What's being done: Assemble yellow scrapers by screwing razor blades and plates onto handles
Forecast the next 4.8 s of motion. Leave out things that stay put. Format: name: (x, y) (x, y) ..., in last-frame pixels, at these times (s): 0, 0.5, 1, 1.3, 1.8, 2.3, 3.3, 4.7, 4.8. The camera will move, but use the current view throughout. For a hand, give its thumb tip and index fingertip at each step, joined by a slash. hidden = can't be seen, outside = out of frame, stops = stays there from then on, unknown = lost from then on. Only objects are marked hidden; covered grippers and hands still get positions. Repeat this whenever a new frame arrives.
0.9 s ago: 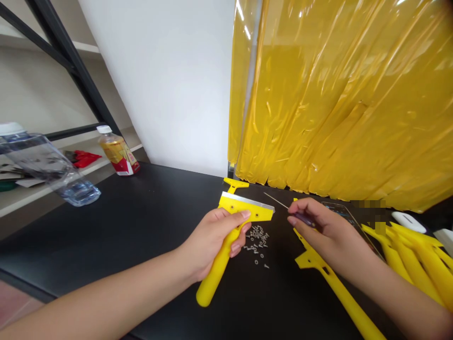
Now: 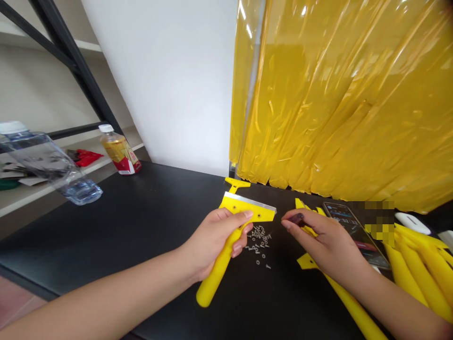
yellow scraper with fitted blade: (231, 240) (231, 240) (229, 240) (228, 242) (230, 247) (234, 257) (234, 257) (234, 253) (234, 253)
small screwdriver with dark handle: (295, 219) (297, 221) (304, 216) (305, 215) (317, 224) (314, 225) (314, 230) stops
small silver screw: hidden hidden hidden hidden (271, 234) (266, 230) (266, 229) (264, 226) (263, 226)
left hand: (255, 211)/(248, 231) (255, 211)/(248, 230) (252, 210)/(244, 229) (252, 211)/(244, 230) (256, 216)/(245, 232) (262, 227)/(254, 244) (261, 228)/(254, 244) (258, 225)/(253, 238) (258, 224)/(253, 238)
right hand: (287, 223)/(284, 225) (288, 223)/(287, 227) (297, 218)/(295, 220) (300, 216)/(299, 217) (318, 224)/(313, 222) (314, 227)/(311, 222) (310, 237)/(308, 228) stops

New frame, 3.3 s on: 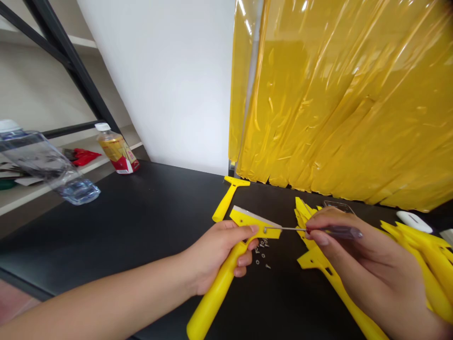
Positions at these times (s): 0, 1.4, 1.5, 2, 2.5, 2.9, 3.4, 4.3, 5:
yellow scraper with fitted blade: (233, 258) (233, 254) (233, 254) (233, 254) (233, 255) (233, 253) (233, 250) (226, 239) (227, 236)
small screwdriver with dark handle: (315, 230) (316, 233) (316, 232) (316, 232) (315, 235) (311, 252) (313, 252) (296, 238) (296, 233)
small silver screw: (265, 230) (263, 226) (263, 226) (263, 226) (263, 227) (262, 226) (261, 224) (255, 213) (254, 211)
left hand: (261, 228)/(254, 245) (257, 225)/(252, 238) (257, 224)/(252, 238) (257, 224)/(252, 238) (259, 225)/(254, 240) (259, 224)/(249, 246) (258, 222)/(248, 244) (252, 215)/(237, 241) (251, 215)/(240, 238)
right hand: (312, 237)/(309, 228) (316, 240)/(313, 231) (313, 240)/(310, 230) (314, 241)/(310, 231) (313, 243)/(308, 234) (311, 259)/(303, 254) (310, 260)/(307, 256) (304, 250)/(305, 243) (300, 247)/(303, 238)

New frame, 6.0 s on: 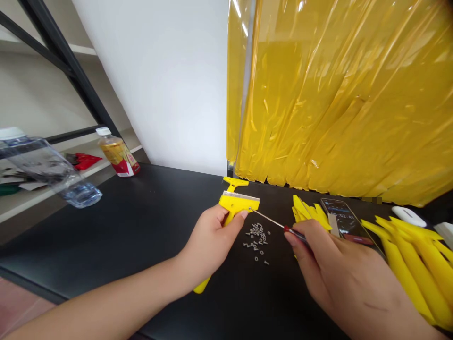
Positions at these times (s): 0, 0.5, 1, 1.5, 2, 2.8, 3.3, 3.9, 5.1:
yellow scraper with fitted blade: (224, 231) (224, 232) (225, 232) (223, 223) (231, 229) (261, 260) (257, 254) (231, 229) (230, 228)
small screwdriver with dark handle: (287, 230) (288, 229) (287, 233) (285, 222) (277, 239) (300, 225) (300, 222) (297, 205) (288, 217)
small silver screw: (251, 209) (250, 208) (250, 208) (254, 209) (259, 210) (292, 268) (287, 260) (261, 212) (258, 211)
left hand: (248, 211)/(239, 233) (248, 212)/(239, 232) (248, 212)/(241, 231) (234, 196)/(236, 199) (246, 202)/(250, 215) (276, 246)/(269, 255) (272, 239)/(266, 230) (245, 201)/(243, 206) (245, 203)/(239, 209)
right hand: (293, 237)/(295, 237) (292, 239)/(296, 242) (288, 239)/(296, 253) (288, 232)/(286, 231) (276, 234)/(275, 238) (277, 230)/(268, 239) (281, 230)/(265, 232) (291, 211)/(289, 199) (284, 216)/(284, 219)

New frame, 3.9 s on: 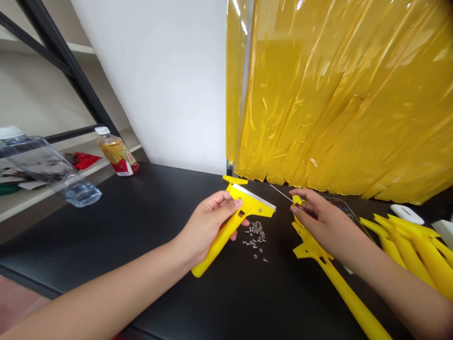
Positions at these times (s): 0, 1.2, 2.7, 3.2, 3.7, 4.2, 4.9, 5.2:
yellow scraper with fitted blade: (229, 227) (228, 226) (226, 231) (237, 252) stops
small screwdriver with dark handle: (295, 203) (286, 214) (296, 212) (297, 213) (295, 214) (294, 218) (293, 227) (292, 233)
small silver screw: (260, 210) (257, 209) (255, 212) (274, 248) (273, 248) (274, 251) (273, 251) (272, 248)
small silver screw: hidden (259, 221) (266, 222) (256, 225) (256, 226) stops
left hand: (244, 199)/(242, 203) (244, 201)/(238, 207) (243, 204)/(240, 209) (258, 224)/(256, 229) (260, 225)/(253, 231) (261, 228)/(255, 235) stops
right hand: (289, 209)/(288, 197) (282, 214)/(283, 216) (296, 207)/(298, 211) (302, 207)/(301, 209) (299, 211)/(298, 212) (296, 214)/(295, 215) (295, 229)/(295, 226) (298, 235)/(297, 234)

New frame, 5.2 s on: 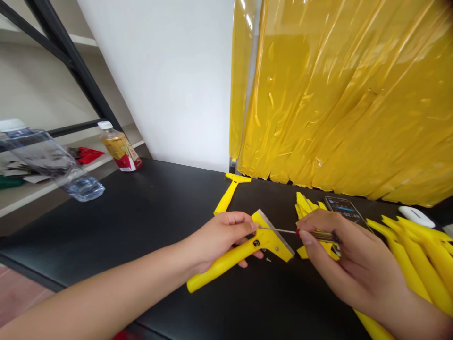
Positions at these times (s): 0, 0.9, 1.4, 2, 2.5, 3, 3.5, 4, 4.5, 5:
yellow scraper with fitted blade: (240, 251) (236, 234) (237, 232) (236, 232) (237, 232) (239, 230) (239, 230) (246, 219) (239, 207) (217, 200)
small screwdriver with dark handle: (299, 233) (290, 231) (286, 229) (287, 230) (287, 230) (285, 230) (285, 227) (285, 230) (277, 228) (273, 230)
small silver screw: (258, 227) (250, 208) (249, 206) (249, 207) (250, 207) (251, 206) (250, 206) (250, 204) hidden hidden
left hand: (265, 224)/(257, 234) (255, 209)/(254, 218) (253, 207)/(251, 216) (253, 207)/(252, 216) (253, 208)/(252, 216) (253, 208)/(249, 215) (252, 207)/(250, 214) (251, 208)/(251, 211) (247, 201)/(247, 201) (220, 172)/(217, 174)
right hand: (305, 236)/(304, 235) (299, 240)/(301, 242) (291, 240)/(294, 236) (290, 239)/(295, 239) (290, 236)/(295, 236) (291, 238)/(295, 239) (291, 235)/(295, 242) (288, 239)/(296, 258) (283, 233)/(284, 251) (276, 235)/(268, 238)

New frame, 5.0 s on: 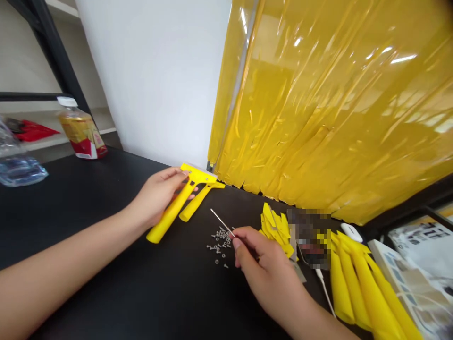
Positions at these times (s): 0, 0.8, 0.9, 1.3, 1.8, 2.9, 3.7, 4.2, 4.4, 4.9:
yellow scraper with fitted blade: (180, 200) (165, 192) (163, 191) (156, 187) stops
small screwdriver with dark handle: (234, 236) (229, 238) (231, 238) (269, 258) hidden hidden (261, 222) (274, 230) (262, 229) hidden
yellow scraper handle without blade: (197, 200) (197, 200) (197, 200) (200, 194) (202, 185) (199, 204) (197, 217) (193, 228) (190, 241) (193, 257)
silver razor blade: hidden hidden hidden hidden hidden hidden (253, 221) (256, 222) (255, 223) (249, 232)
yellow clamping plate: hidden hidden hidden hidden hidden hidden (252, 222) (248, 237) stops
right hand: (235, 241)/(229, 244) (230, 242)/(226, 253) (231, 242)/(227, 253) (274, 245)/(270, 261) (316, 205)/(312, 194) unknown

